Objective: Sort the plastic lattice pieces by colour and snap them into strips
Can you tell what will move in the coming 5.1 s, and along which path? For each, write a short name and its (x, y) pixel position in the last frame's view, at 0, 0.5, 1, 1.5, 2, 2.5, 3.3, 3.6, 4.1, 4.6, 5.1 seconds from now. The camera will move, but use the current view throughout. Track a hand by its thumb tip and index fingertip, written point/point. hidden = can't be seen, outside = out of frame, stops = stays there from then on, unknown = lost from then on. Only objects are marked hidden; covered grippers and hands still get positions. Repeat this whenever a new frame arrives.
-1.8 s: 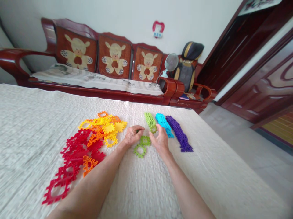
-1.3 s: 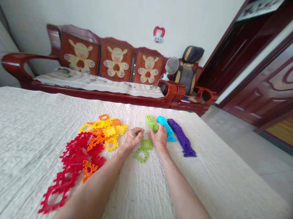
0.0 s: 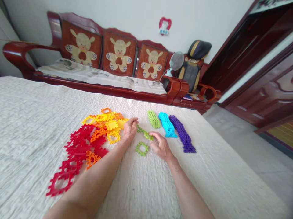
small green lattice piece: (148, 136) (153, 138) (152, 137) (156, 125) (157, 125) (157, 126) (157, 125) (157, 125) (157, 125) (157, 125) hidden
green lattice ring piece: (142, 148) (142, 148) (142, 148) (142, 148) (142, 148) (142, 148) (145, 147) (154, 139) (151, 140) (154, 135) (157, 126)
right hand: (152, 142)/(149, 135) (158, 134)/(155, 129) (150, 140)/(153, 133) (153, 128)/(158, 120) (154, 128)/(159, 120) (154, 128)/(157, 121) (144, 152)/(142, 140) (154, 144)/(153, 133) (149, 141)/(152, 133) (152, 140)/(155, 129) (154, 128)/(160, 120)

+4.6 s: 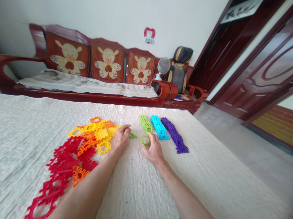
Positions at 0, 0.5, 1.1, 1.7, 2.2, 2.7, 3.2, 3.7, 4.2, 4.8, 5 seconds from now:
green lattice ring piece: (146, 140) (149, 129) (148, 132) (149, 130) (149, 130) (149, 130) (149, 130) hidden hidden hidden hidden
green triangular lattice piece: (133, 136) (133, 136) (133, 136) (133, 136) (137, 132) (137, 132) (139, 135) (151, 132) stops
left hand: (128, 129)/(130, 126) (128, 128)/(130, 126) (126, 128)/(129, 125) (127, 129)/(131, 126) (130, 132)/(135, 130) (133, 131)/(135, 131) (136, 132)/(138, 133) (133, 131)/(136, 130) stops
right hand: (145, 145)/(147, 133) (146, 132)/(151, 124) (144, 135)/(145, 127) (136, 140)/(132, 137) (144, 133)/(140, 131) (137, 138)/(138, 129) (139, 138)/(139, 131) (153, 135)/(152, 128) (154, 136)/(152, 128) (143, 139)/(138, 139) (142, 139)/(138, 139)

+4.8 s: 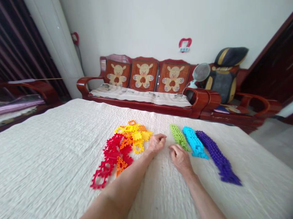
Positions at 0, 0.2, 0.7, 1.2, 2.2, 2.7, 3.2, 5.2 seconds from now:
left hand: (163, 139)/(167, 137) (164, 140)/(167, 138) (154, 173)/(157, 172) (138, 190)/(145, 187) (135, 199)/(142, 199) (134, 198)/(141, 201) (134, 198)/(143, 198) (138, 142)/(140, 141)
right hand: (174, 150)/(168, 148) (173, 149)/(169, 148) (174, 167)/(166, 156) (181, 205)/(177, 187) (185, 212)/(179, 197) (182, 192)/(179, 192) (177, 179)/(173, 174) (180, 175)/(175, 173)

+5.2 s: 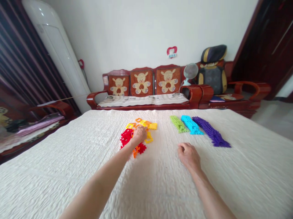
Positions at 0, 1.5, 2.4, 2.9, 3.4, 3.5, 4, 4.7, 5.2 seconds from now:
red square lattice frame: hidden (130, 131) (161, 135) stops
small red square lattice piece: hidden hidden hidden (134, 129) (136, 124) (136, 122) (156, 125) stops
left hand: (146, 131)/(147, 131) (132, 133)/(131, 131) (143, 126)/(143, 123) (137, 131)/(135, 126) unknown

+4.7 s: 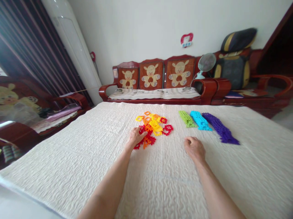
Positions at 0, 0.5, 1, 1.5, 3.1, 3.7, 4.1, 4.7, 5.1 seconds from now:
small red square lattice piece: (163, 120) (163, 120) (163, 120) (163, 120) (163, 120) (163, 120) (168, 117) (167, 119) (170, 122)
pile of red, orange and yellow lattice pieces: (147, 132) (150, 131) (154, 128) (156, 128) (158, 124) (160, 123) (160, 123) (156, 124) (156, 124)
left hand: (146, 132)/(142, 128) (150, 133)/(147, 127) (153, 124)/(151, 121) (153, 130)/(153, 124) (155, 117)/(154, 117) (158, 119)/(159, 118) (157, 117)/(158, 117) (152, 115)/(153, 115) (152, 116)/(153, 116)
right hand: (187, 141)/(185, 140) (188, 140)/(185, 140) (188, 140)/(185, 140) (188, 140)/(185, 140) (188, 141)/(185, 140) (181, 131)/(178, 128) (170, 121)/(170, 118) (170, 121)/(169, 119) (171, 123)/(173, 120)

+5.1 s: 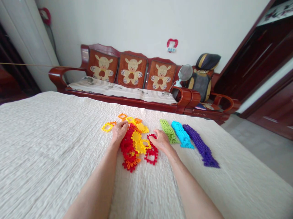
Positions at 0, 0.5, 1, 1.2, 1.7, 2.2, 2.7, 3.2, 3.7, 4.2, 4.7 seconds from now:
small red square lattice piece: (152, 138) (151, 137) (151, 122) stops
solid red lattice piece: hidden hidden hidden hidden hidden hidden hidden (124, 144) (125, 142) (127, 139) (145, 133)
left hand: (127, 125)/(129, 123) (127, 125)/(129, 123) (127, 124)/(129, 123) (127, 125)/(130, 124) (127, 125)/(130, 124) (124, 123)/(126, 121) (125, 125)/(129, 122) (122, 128)/(125, 125) (118, 121)/(120, 119) (120, 123)/(123, 121) (122, 123)/(125, 122)
right hand: (151, 137)/(153, 131) (149, 140)/(152, 137) (149, 123)/(152, 122) (150, 121)/(154, 121) (152, 129)/(149, 125) (150, 126)/(148, 122) (137, 130)/(136, 124) (136, 130)/(133, 125) (124, 148)/(121, 134) (127, 141)/(122, 135) (146, 132)/(142, 129)

